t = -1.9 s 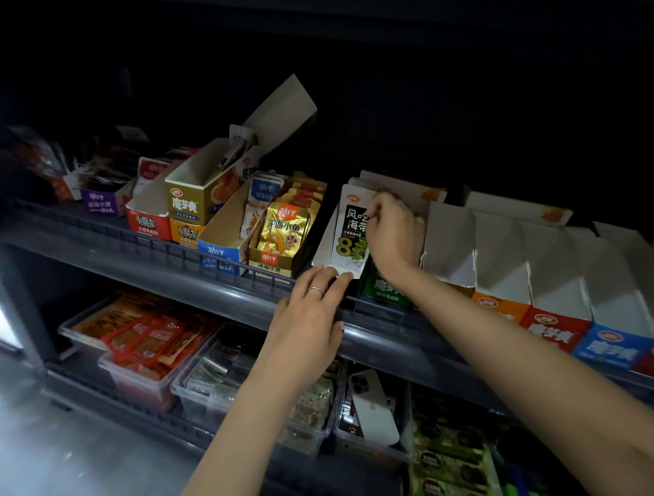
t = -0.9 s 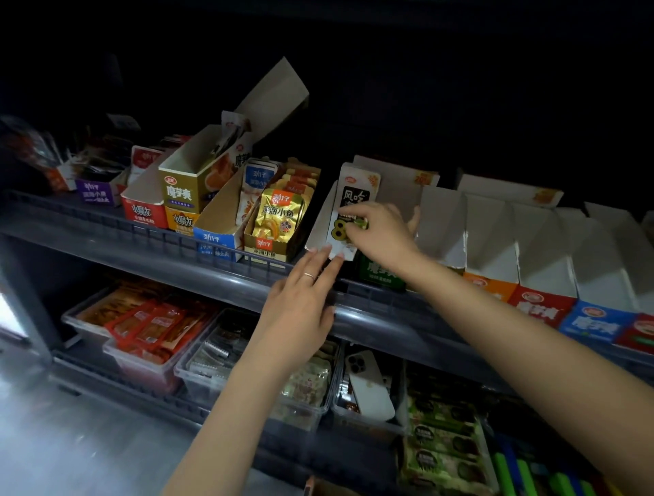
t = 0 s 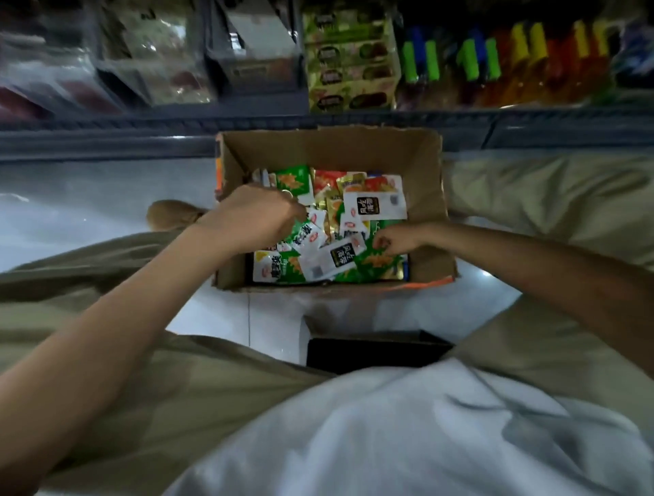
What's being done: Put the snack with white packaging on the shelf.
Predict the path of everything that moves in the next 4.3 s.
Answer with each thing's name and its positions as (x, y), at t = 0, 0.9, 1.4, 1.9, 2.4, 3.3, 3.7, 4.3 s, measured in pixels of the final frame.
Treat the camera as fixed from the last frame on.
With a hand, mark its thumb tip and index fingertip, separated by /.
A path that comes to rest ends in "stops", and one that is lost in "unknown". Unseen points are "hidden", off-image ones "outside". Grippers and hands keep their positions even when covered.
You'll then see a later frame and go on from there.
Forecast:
white seaweed snack packet: (333, 258) (321, 199) (280, 178) (281, 176) (271, 175) outside hidden hidden
white seaweed snack packet: (373, 206) (372, 205) (371, 205) (368, 212) (363, 180) outside hidden hidden
left hand: (292, 213)/(306, 213) (312, 234)/(320, 181) (278, 186)/(274, 166) (277, 187)/(275, 165) (273, 186)/(262, 150) (295, 7)/outside unknown
right hand: (386, 255)/(379, 253) (330, 187)/(329, 191) (381, 226)/(374, 200) (383, 225)/(365, 192) (375, 182)/(374, 184) outside unknown

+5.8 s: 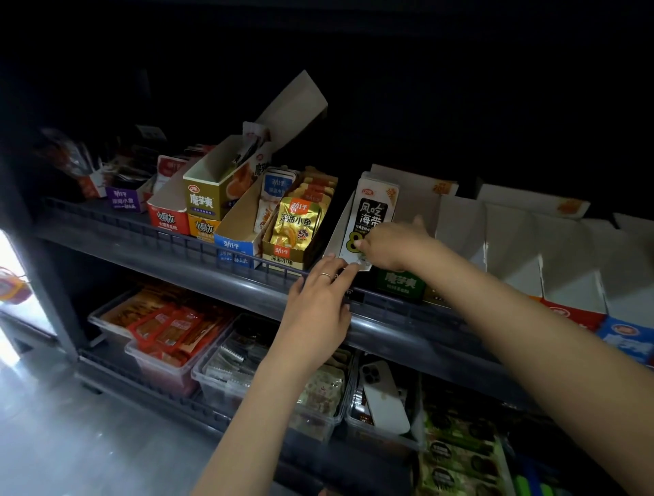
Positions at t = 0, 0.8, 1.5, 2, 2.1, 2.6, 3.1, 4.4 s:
left hand: (344, 299)/(357, 256) (343, 297)/(357, 253) outside outside outside outside outside outside
right hand: (362, 239)/(371, 247) (359, 234)/(356, 209) outside outside outside outside outside outside

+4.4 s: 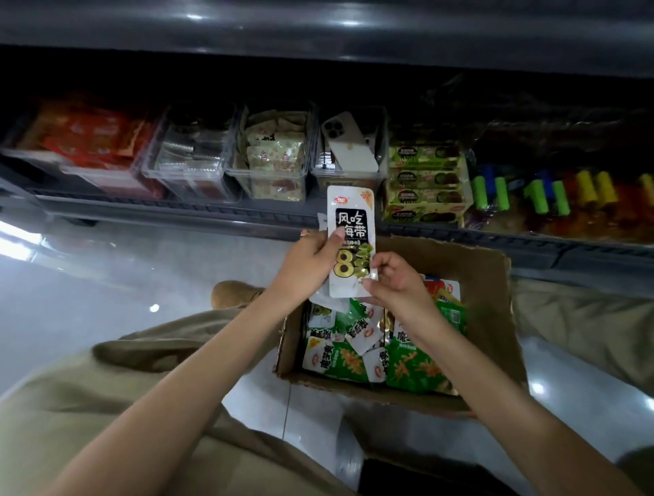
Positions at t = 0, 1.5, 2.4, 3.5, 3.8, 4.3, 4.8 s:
white seaweed snack packet: (350, 241) (408, 39) outside outside outside outside outside
white seaweed snack packet: (329, 268) (328, 75) outside outside hidden hidden hidden
left hand: (343, 229)/(346, 252) (325, 21)/(397, 39) outside outside outside outside outside
right hand: (361, 281)/(367, 269) (436, 38)/(422, 41) outside outside outside outside outside

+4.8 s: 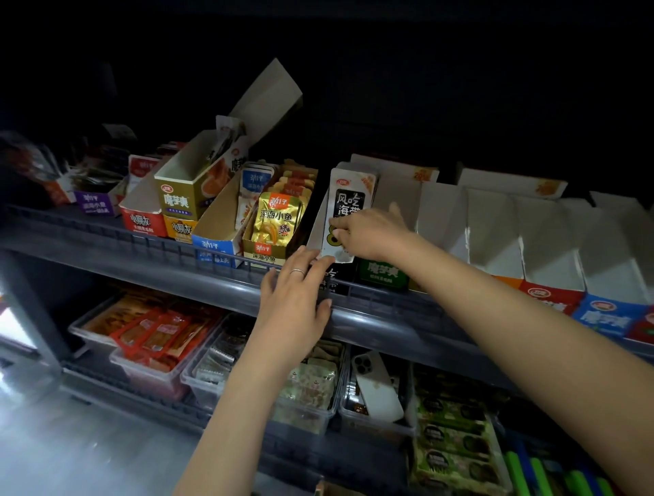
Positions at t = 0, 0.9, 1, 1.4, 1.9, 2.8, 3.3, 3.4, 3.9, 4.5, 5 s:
white seaweed snack packet: outside outside outside outside outside outside outside outside outside outside (457, 458)
white seaweed snack packet: hidden hidden hidden hidden outside outside outside outside outside outside (451, 447)
left hand: (327, 294)/(331, 250) outside outside outside outside outside/(285, 479) outside/(288, 487) outside/(288, 488) outside outside/(398, 461) (430, 439)/(415, 346)
right hand: (336, 228)/(330, 218) outside outside outside outside outside outside outside outside outside/(448, 458) (435, 380)/(444, 359)

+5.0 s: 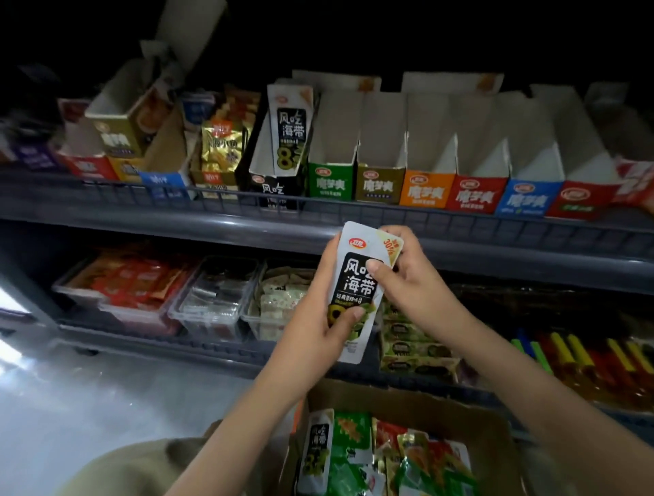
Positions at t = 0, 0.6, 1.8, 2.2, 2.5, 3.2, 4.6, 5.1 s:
white seaweed snack packet: (357, 291) (315, 138) hidden hidden hidden hidden hidden hidden
white seaweed snack packet: (360, 291) (310, 135) (280, 133) (288, 130) (288, 130) (281, 137) stops
white seaweed snack packet: (317, 450) (317, 450) (317, 450) (317, 450) (317, 450) (317, 450) (346, 421) (355, 307)
left hand: (363, 304)/(342, 230) (307, 217)/(257, 137) (281, 213)/(265, 158) (283, 217)/(265, 159) (283, 215)/(265, 159) (277, 290)/(291, 287) (317, 457)/(323, 422) (350, 335)/(352, 309)
right hand: (364, 258)/(368, 238) (318, 148)/(313, 116) (298, 120)/(297, 101) (274, 150)/(270, 133) (265, 158)/(270, 128) (338, 258)/(330, 261) (354, 460)/(353, 432) (361, 321)/(363, 306)

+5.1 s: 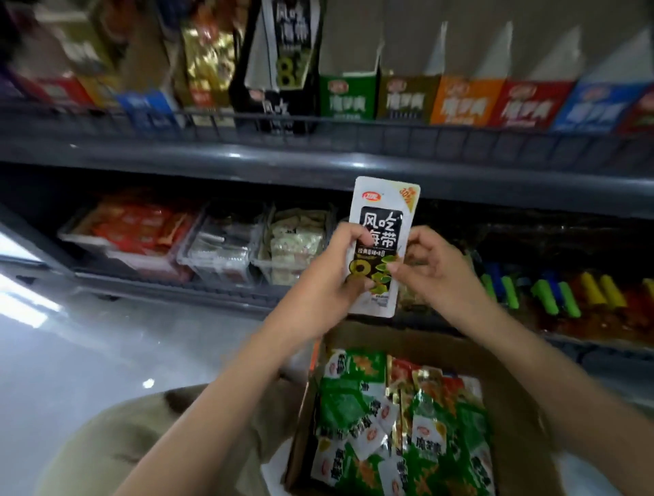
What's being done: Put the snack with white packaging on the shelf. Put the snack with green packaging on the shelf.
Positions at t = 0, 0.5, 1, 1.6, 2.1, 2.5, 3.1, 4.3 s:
white seaweed snack packet: (377, 246) outside outside (273, 16) (274, 18) (277, 5) outside (282, 15)
left hand: (371, 276)/(374, 248) (305, 134)/(300, 76) (267, 108)/(259, 76) (270, 113)/(261, 77) (269, 115)/(261, 74) (269, 122)/(260, 74) (268, 123)/(259, 73) (301, 209)/(308, 198)
right hand: (384, 262)/(387, 245) (352, 14)/outside outside (299, 35)/outside (289, 13)/outside (271, 23)/(287, 9) (277, 33)/(280, 33) (412, 180)/(382, 191)

